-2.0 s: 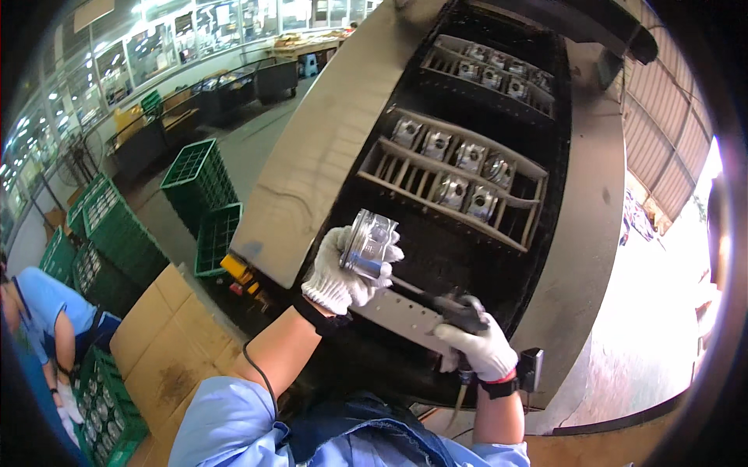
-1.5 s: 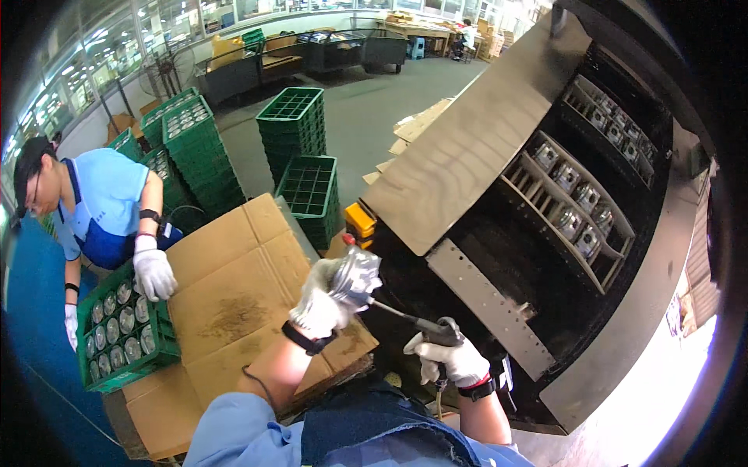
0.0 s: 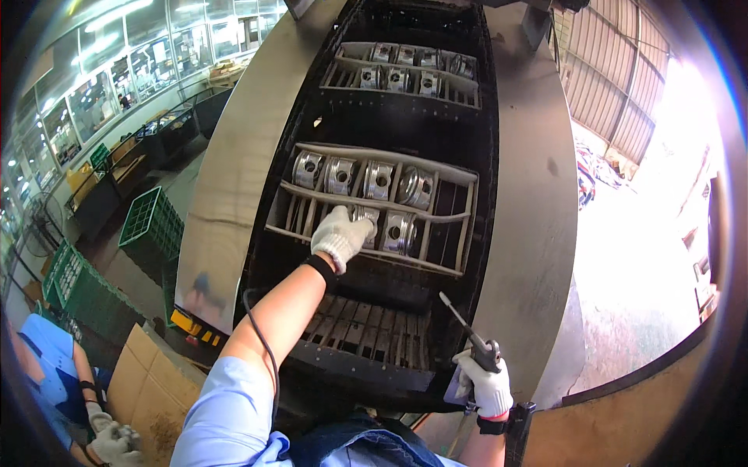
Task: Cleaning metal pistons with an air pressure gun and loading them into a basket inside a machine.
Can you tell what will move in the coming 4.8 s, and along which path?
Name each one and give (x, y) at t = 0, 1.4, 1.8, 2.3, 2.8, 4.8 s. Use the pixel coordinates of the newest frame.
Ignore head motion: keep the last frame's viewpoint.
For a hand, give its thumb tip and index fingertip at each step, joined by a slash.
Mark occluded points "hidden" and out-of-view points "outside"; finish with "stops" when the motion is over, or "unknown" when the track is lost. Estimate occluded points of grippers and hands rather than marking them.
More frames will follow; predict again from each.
air pressure gun: (483, 349) (351, 353) (270, 381) (262, 373) (489, 314) (239, 390)
metal piston: (365, 223) (243, 306) (146, 361) (149, 416) (145, 406) (145, 406)
metal piston: (399, 232) (399, 232) (399, 232) (399, 232) (399, 232) (166, 384)
left hand: (366, 226)/(344, 222) (259, 299)/(259, 275) (151, 352)/(168, 337) (156, 414)/(138, 404) (276, 301)/(255, 270) (158, 372)/(158, 367)
right hand: (461, 360)/(460, 359) (331, 372)/(332, 372) (263, 400)/(265, 397) (253, 389)/(256, 379) (470, 322)/(468, 327) (232, 412)/(240, 410)

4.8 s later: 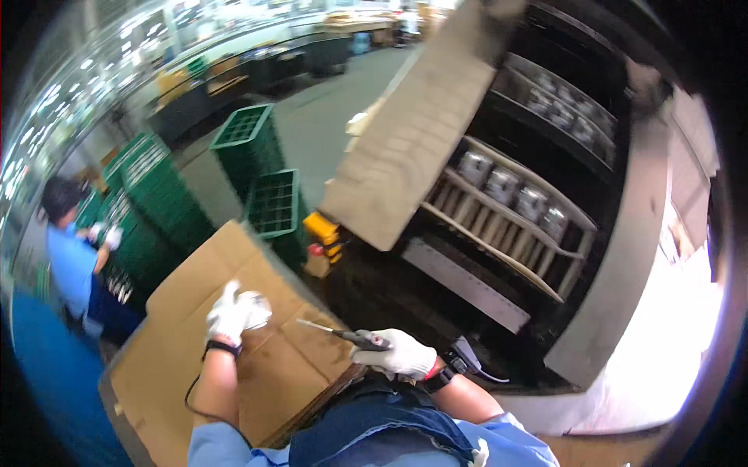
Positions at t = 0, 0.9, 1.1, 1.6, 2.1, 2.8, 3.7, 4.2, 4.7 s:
air pressure gun: (367, 340) (581, 319) (580, 318) (513, 279) (449, 288) (507, 286) (572, 311) (517, 275) (423, 292)
metal piston: (251, 309) (255, 292) stops
metal piston: (503, 184) (502, 184) (501, 186) (473, 205) (345, 226) (213, 292) (216, 287) stops
metal piston: (531, 203) (531, 203) (531, 203) (531, 203) (531, 203) (531, 203) (528, 201) (469, 204) (303, 243)
left hand: (247, 296)/(245, 289) (494, 192)/(476, 187) (487, 190)/(474, 188) (454, 207)/(454, 204) (338, 223)/(348, 211) (211, 291)/(191, 280) (518, 206)/(515, 197) (452, 212)/(451, 192) (286, 238)/(304, 235)
right hand: (355, 359)/(356, 358) (566, 318)/(562, 318) (564, 318)/(561, 318) (495, 289)/(490, 289) (429, 305)/(424, 303) (491, 297)/(484, 284) (556, 312)/(550, 311) (497, 289)/(491, 289) (412, 314)/(408, 316)

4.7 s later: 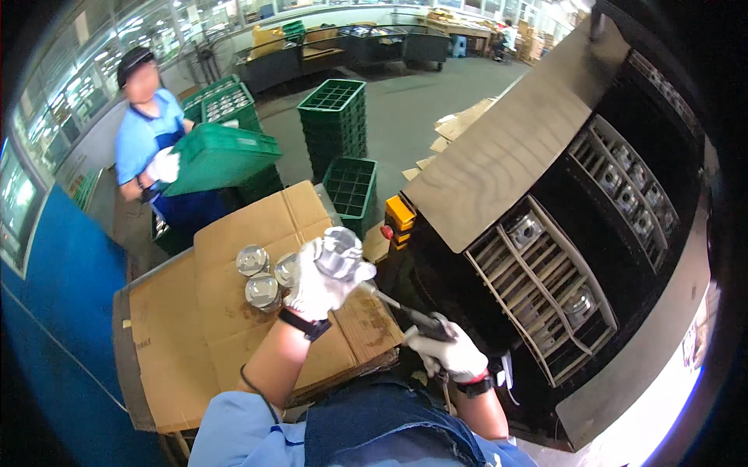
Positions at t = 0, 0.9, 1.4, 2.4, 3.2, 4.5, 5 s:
air pressure gun: (430, 326) (577, 402) (562, 379) (536, 332) (558, 348) (469, 346) (465, 302)
metal piston: (339, 252) (361, 277) stops
metal piston: (579, 306) (579, 306) (568, 296) (265, 235) (236, 262) (236, 262) hidden
metal piston: (525, 231) (525, 231) (525, 231) (525, 231) (517, 237) (339, 270) (257, 288)
left hand: (326, 241)/(343, 242) (558, 327)/(553, 293) (553, 300)/(558, 284) (274, 235)/(260, 226) (507, 252)/(499, 237) (306, 260)/(331, 247) (265, 293)/(240, 267)
right hand: (412, 342)/(410, 341) (561, 401)/(558, 398) (547, 379)/(543, 375) (513, 338)/(509, 330) (540, 352)/(537, 349) (451, 362)/(444, 359) (463, 318)/(458, 307)

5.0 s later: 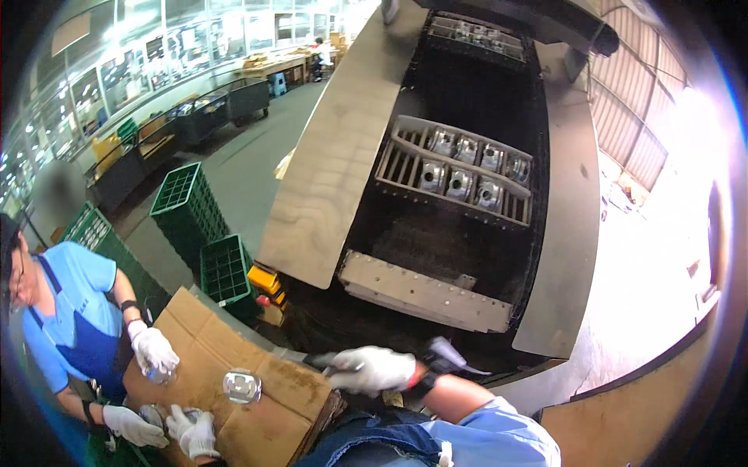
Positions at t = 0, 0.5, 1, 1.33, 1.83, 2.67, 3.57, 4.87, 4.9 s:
air pressure gun: (333, 363) (538, 232) (557, 262) (560, 258) (459, 281) (404, 308) (554, 274) (360, 322) (357, 332)
metal piston: (192, 419) (198, 416) (208, 412) (208, 412) (208, 412) hidden hidden hidden hidden
metal piston: (432, 176) (432, 176) (429, 176) (425, 169) (387, 236) (205, 358) hidden hidden hidden
metal piston: (459, 184) (459, 184) (459, 184) (459, 184) (459, 184) (459, 184) (454, 186) (207, 328) (197, 335)
left hand: (201, 418)/(173, 407) (239, 312)/(217, 293) (433, 194)/(421, 171) (425, 171)/(410, 158) (363, 228)/(394, 231) (188, 353)/(183, 354) (458, 195)/(442, 174) (195, 325)/(206, 311) (189, 330)/(199, 318)
right hand: (335, 378)/(333, 368) (529, 234)/(529, 243) (547, 267)/(542, 272) (548, 262)/(544, 268) (444, 300)/(437, 304) (386, 328)/(377, 321) (540, 278)/(537, 282) (356, 339)/(350, 340) (353, 348)/(347, 348)

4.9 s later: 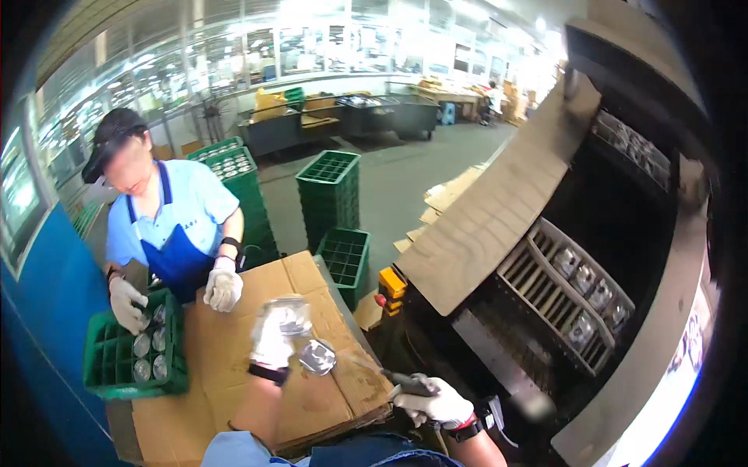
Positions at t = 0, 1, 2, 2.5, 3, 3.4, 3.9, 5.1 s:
air pressure gun: (411, 384) (601, 403) (493, 370) (432, 365) (618, 380) (601, 396) (572, 352) (434, 362)
metal piston: (582, 329) (582, 329) (448, 301) (312, 319) (294, 333) (294, 333) hidden hidden
metal piston: (565, 262) (565, 262) (565, 262) (565, 262) (565, 262) (562, 260) (549, 270) (340, 301)
left hand: (282, 308)/(296, 304) (570, 349)/(571, 313) (430, 291)/(458, 294) (297, 313)/(308, 304) (328, 295)/(313, 278) (556, 269)/(543, 250) (537, 264)/(545, 259) (322, 288)/(332, 282)
right hand: (401, 394)/(396, 391) (590, 398)/(586, 399) (470, 381)/(464, 380) (418, 379)/(415, 379) (602, 375)/(599, 378) (589, 395)/(586, 395) (556, 356)/(552, 355) (424, 370)/(422, 375)

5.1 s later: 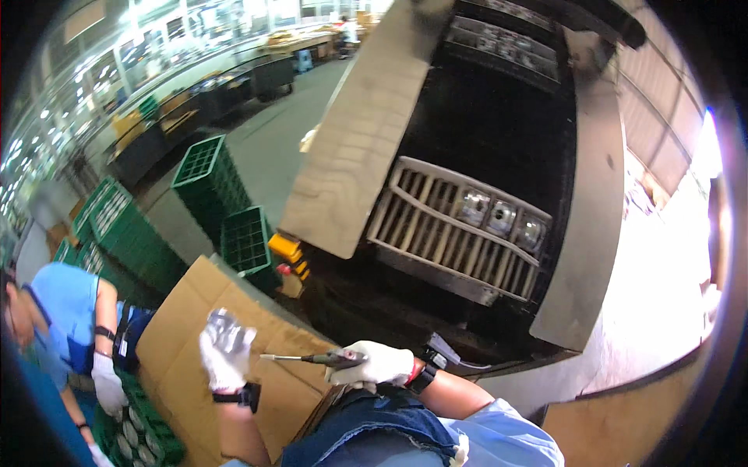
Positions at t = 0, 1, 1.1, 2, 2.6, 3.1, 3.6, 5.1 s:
air pressure gun: (339, 358) (535, 305) (533, 304) (417, 323) (557, 316) (556, 323) (493, 301) (527, 293)
metal piston: (473, 207) (482, 200) (483, 202) (279, 285) (279, 314) (279, 314) hidden hidden
metal piston: (503, 218) (503, 218) (503, 218) (503, 218) (503, 218) (509, 223) (430, 251) (262, 302)
metal piston: (531, 233) (531, 233) (531, 233) (531, 233) (531, 233) (531, 233) (531, 233) (521, 267)
left hand: (212, 327)/(219, 315) (469, 210)/(459, 206) (464, 212)/(456, 204) (254, 286)/(264, 276) (398, 266)/(380, 234) (500, 229)/(491, 212) (393, 239)/(433, 239) (515, 288)/(523, 250)
right hand: (332, 373)/(336, 373) (518, 310)/(513, 309) (516, 309)/(511, 307) (405, 338)/(397, 336) (544, 319)/(540, 319) (539, 326)/(535, 325) (477, 316)/(469, 317) (517, 297)/(525, 282)

